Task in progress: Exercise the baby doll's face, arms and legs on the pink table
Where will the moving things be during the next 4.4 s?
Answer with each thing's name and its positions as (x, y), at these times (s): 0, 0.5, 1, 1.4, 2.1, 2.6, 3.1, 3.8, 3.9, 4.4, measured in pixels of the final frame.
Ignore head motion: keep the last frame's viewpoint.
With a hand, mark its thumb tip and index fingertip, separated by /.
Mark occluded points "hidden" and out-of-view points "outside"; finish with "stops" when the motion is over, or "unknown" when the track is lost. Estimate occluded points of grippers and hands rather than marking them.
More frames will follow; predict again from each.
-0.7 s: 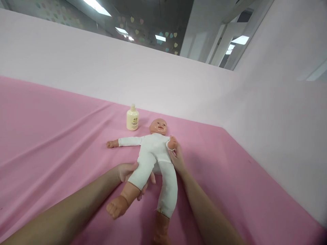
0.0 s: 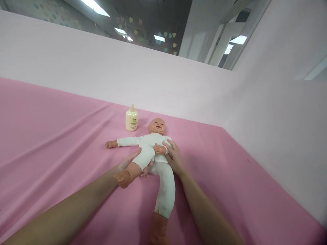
left hand: (141, 146)/(150, 165) (144, 145)/(152, 162) (146, 146)/(153, 162) (144, 145)/(153, 162) (142, 145)/(153, 162) (143, 144)/(151, 161) (142, 144)/(150, 160) (142, 145)/(151, 159) (142, 145)/(151, 160) (133, 189)/(152, 192)
right hand: (165, 152)/(162, 143) (166, 151)/(162, 143) (166, 151)/(162, 143) (166, 151)/(162, 143) (166, 152)/(161, 143) (166, 151)/(162, 143) (167, 152)/(161, 143) (166, 151)/(162, 143) (167, 150)/(163, 142) (182, 143)/(181, 141)

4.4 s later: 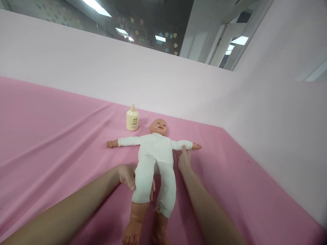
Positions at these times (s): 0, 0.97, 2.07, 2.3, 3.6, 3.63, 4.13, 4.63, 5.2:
left hand: (134, 189)/(152, 193) (141, 149)/(149, 155) (129, 179)/(139, 196) (138, 155)/(145, 169) (142, 148)/(141, 160) (142, 149)/(141, 160) (144, 150)/(144, 161) (143, 149)/(145, 161) (144, 151)/(150, 159)
right hand: (183, 143)/(182, 141) (167, 153)/(163, 145) unknown

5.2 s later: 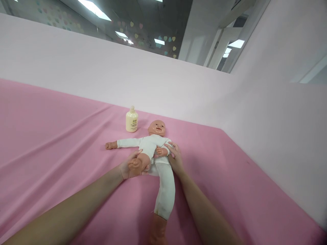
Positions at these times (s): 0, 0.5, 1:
left hand: (143, 152)/(149, 159) (143, 149)/(142, 161) (143, 150)/(147, 160)

